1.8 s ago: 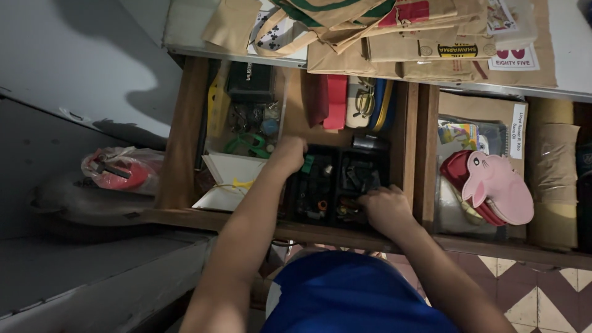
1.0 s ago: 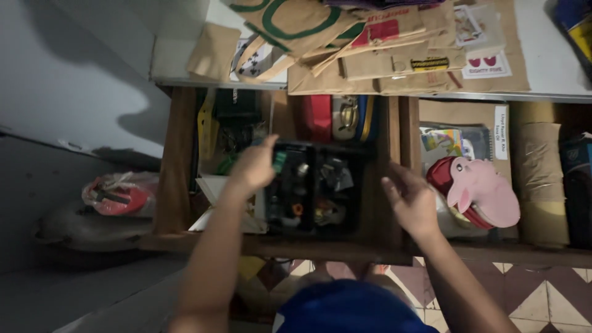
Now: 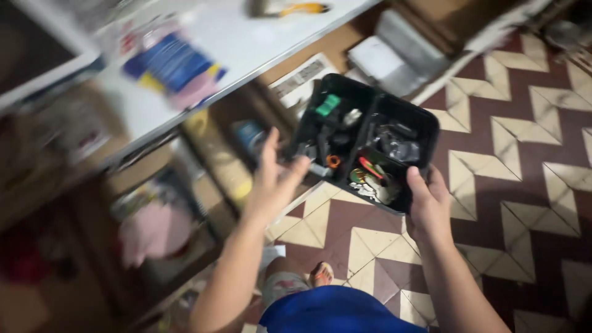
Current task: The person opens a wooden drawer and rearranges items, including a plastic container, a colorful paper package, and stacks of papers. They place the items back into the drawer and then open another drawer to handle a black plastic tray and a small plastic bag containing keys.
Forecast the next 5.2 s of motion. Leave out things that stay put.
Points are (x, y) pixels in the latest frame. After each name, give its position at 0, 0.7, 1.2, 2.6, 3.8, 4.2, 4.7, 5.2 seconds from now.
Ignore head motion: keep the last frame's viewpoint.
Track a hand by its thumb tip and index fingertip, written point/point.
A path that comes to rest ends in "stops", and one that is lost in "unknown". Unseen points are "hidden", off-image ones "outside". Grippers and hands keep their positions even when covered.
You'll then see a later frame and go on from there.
black plastic compartment tray: (364, 143) (460, 48) (450, 9) (475, 7) stops
left hand: (305, 161)/(276, 135) (449, 43)/(407, 31) (439, 14)/(414, 19) (463, 4)/(452, 0) (414, 52)/(377, 42) (415, 36)/(375, 36) outside outside
right hand: (413, 171)/(415, 163) (499, 80)/(503, 78) (541, 6)/outside outside (414, 25)/outside outside outside outside

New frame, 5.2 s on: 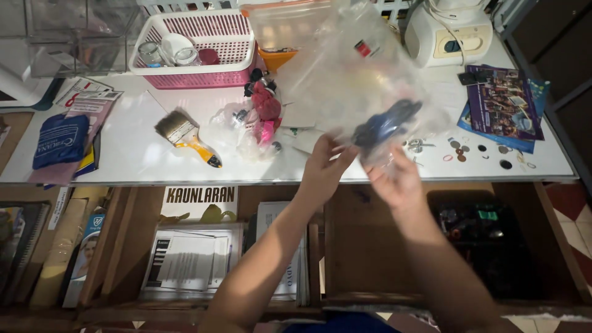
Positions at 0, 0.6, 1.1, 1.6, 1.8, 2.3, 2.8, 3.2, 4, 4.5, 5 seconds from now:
large clear zip bag: (370, 97) (374, 121) (390, 125) (392, 126) (391, 127) (375, 144) (364, 186) (375, 209) (369, 213) (345, 224) (346, 224)
black cord bundle with blue strap: (384, 125) (374, 158) (385, 163) (386, 166) (387, 167) (380, 179) (364, 212) (361, 217) (354, 227) hidden hidden
left hand: (355, 150)/(340, 132) (355, 142)/(350, 147) (363, 135)/(357, 146) (364, 140)/(360, 147) (364, 142)/(361, 147) (332, 135)/(322, 121) (341, 169)/(337, 168) (353, 206)/(344, 205) (348, 229)/(351, 220) (325, 224)/(350, 213) (366, 227)/(383, 215)
right hand: (394, 138)/(384, 139) (375, 185)/(378, 180) (376, 191)/(380, 185) (388, 190)/(385, 187) (388, 188)/(384, 185) (386, 193)/(379, 199) (372, 221)/(372, 229) (386, 229)/(431, 213) (373, 224)/(373, 215) (353, 223)/(350, 225) (351, 223)/(349, 226)

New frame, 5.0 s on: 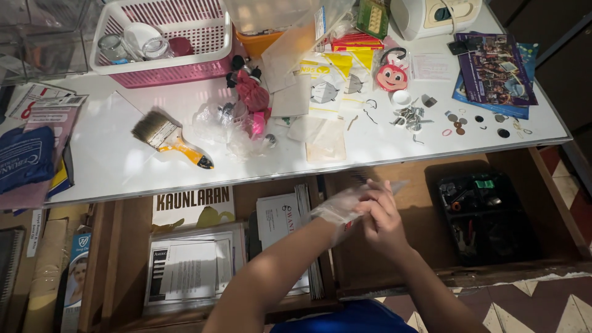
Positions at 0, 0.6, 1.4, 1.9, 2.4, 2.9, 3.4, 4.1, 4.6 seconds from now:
large clear zip bag: (347, 207) (347, 212) (389, 176) (394, 177) (392, 175) (393, 174) (393, 174) (370, 197) (373, 194)
black cord bundle with blue strap: hidden hidden (336, 159) (347, 159) (354, 158) (356, 157) (356, 157) (331, 139) (364, 138)
left hand: (369, 208)/(384, 194) (362, 213)/(371, 199) (326, 170)/(309, 146) (335, 171)/(320, 152) (345, 170)/(334, 146) (343, 168)/(338, 151) (343, 168)/(335, 148) (328, 147)/(309, 140) (362, 157)/(353, 143)
right hand: (357, 206)/(355, 209) (389, 194)/(387, 189) (419, 186)/(421, 182) (420, 184)/(423, 182) (415, 185)/(419, 183) (415, 186)/(418, 183) (414, 186)/(418, 184) (399, 197)/(403, 193) (400, 198)/(405, 194)

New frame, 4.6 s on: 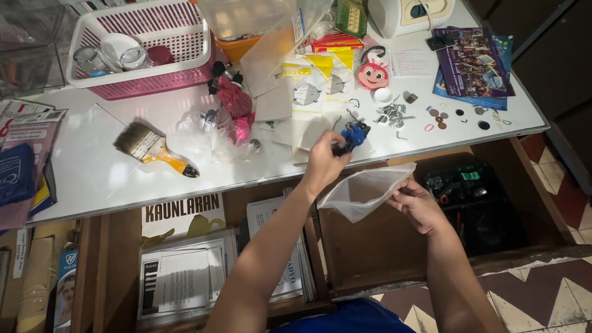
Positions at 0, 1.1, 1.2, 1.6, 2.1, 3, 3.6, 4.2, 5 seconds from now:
large clear zip bag: (365, 191) (363, 175) (362, 175) (359, 174) (352, 189) (263, 242) (252, 242) (268, 266) (268, 266)
black cord bundle with blue strap: (352, 136) (346, 147) (347, 147) (342, 157) (339, 196) (251, 260) (251, 229) (253, 239) (256, 252)
small crumpled plastic bag: (233, 151) (233, 151) (233, 151) (233, 151) (233, 151) (233, 151) (258, 135) (326, 157) (486, 156)
small dark gray piece: (254, 144) (254, 144) (254, 144) (254, 144) (254, 144) (254, 144) (264, 140) (303, 172) (434, 164)
left hand: (351, 156)/(342, 142) (321, 144)/(318, 130) (323, 144)/(320, 133) (326, 146)/(315, 144) (336, 178)/(325, 178) (208, 239)/(208, 236) (230, 236)/(222, 218) (303, 183)/(297, 165) (423, 157)/(416, 156)
right hand: (392, 193)/(396, 189) (393, 189)/(393, 184) (393, 188)/(392, 184) (390, 190)/(391, 185) (385, 191)/(385, 187) (305, 203)/(297, 197) (271, 131)/(271, 135) (321, 164)/(316, 168) (448, 171)/(444, 168)

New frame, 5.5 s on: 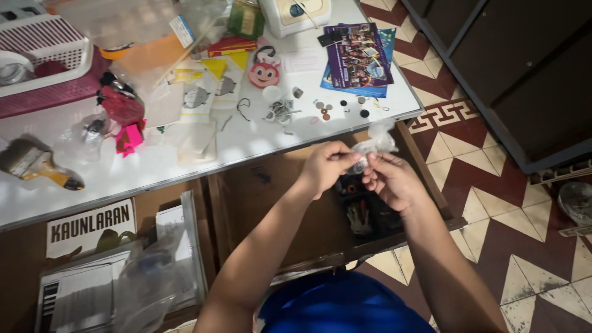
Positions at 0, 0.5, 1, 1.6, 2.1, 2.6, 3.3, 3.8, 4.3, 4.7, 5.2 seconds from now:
small crumpled plastic bag: (373, 146) (402, 128) (397, 149) (384, 149) (383, 154) (381, 143) (354, 148) (367, 138) (318, 157) (297, 172) (322, 169)
small dark gray piece: (359, 165) (389, 162) hidden hidden hidden (366, 157) (349, 160) hidden hidden hidden hidden
left hand: (357, 157)/(354, 158) (387, 153)/(382, 151) (397, 141)/(395, 135) (378, 143)/(372, 133) (368, 154)/(370, 150) (366, 151)/(367, 154) (326, 134)/(331, 141) (324, 130)/(328, 136) (291, 126)/(295, 127) (286, 154)/(286, 155) (316, 169)/(310, 158)
right hand: (371, 153)/(369, 160) (401, 143)/(423, 113) (386, 167)/(392, 160) (385, 169)/(385, 171) (397, 162)/(393, 154) (371, 163)/(373, 152) (354, 176)/(358, 175) (346, 171)/(355, 153) (325, 234)/(315, 229) (274, 252)/(268, 253) (361, 179)/(355, 173)

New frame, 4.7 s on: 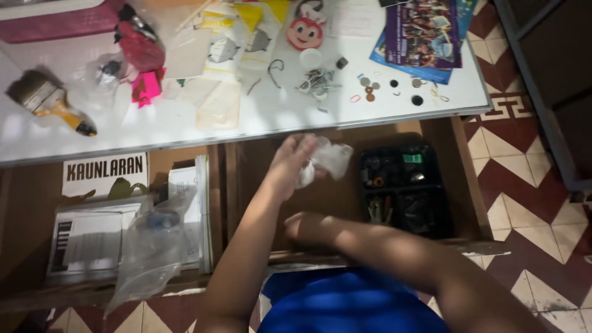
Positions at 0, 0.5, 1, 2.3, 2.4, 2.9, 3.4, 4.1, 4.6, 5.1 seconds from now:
small crumpled plastic bag: (327, 159) (353, 158) (366, 169) (304, 165) (280, 168) (167, 162) hidden hidden hidden hidden
small clear bag with dark parts: (102, 79) (102, 79) (102, 79) (102, 79) (102, 79) (102, 79) (107, 82) (99, 75) (105, 98) (115, 87)
left hand: (316, 134)/(314, 134) (346, 155)/(339, 140) (362, 168)/(355, 156) (302, 166)/(313, 151) (269, 168)/(281, 159) (166, 158)/(181, 152) (119, 102)/(118, 96) (106, 80)/(112, 87) (118, 105)/(113, 82) (121, 93)/(129, 66)
right hand: (285, 230)/(278, 230) (393, 171)/(387, 163) (417, 158)/(423, 149) (310, 174)/(309, 162) (287, 179)/(286, 163) (172, 180)/(167, 167) (134, 102)/(132, 89) (139, 74)/(123, 71) (139, 113)/(133, 99) (124, 94)/(134, 81)

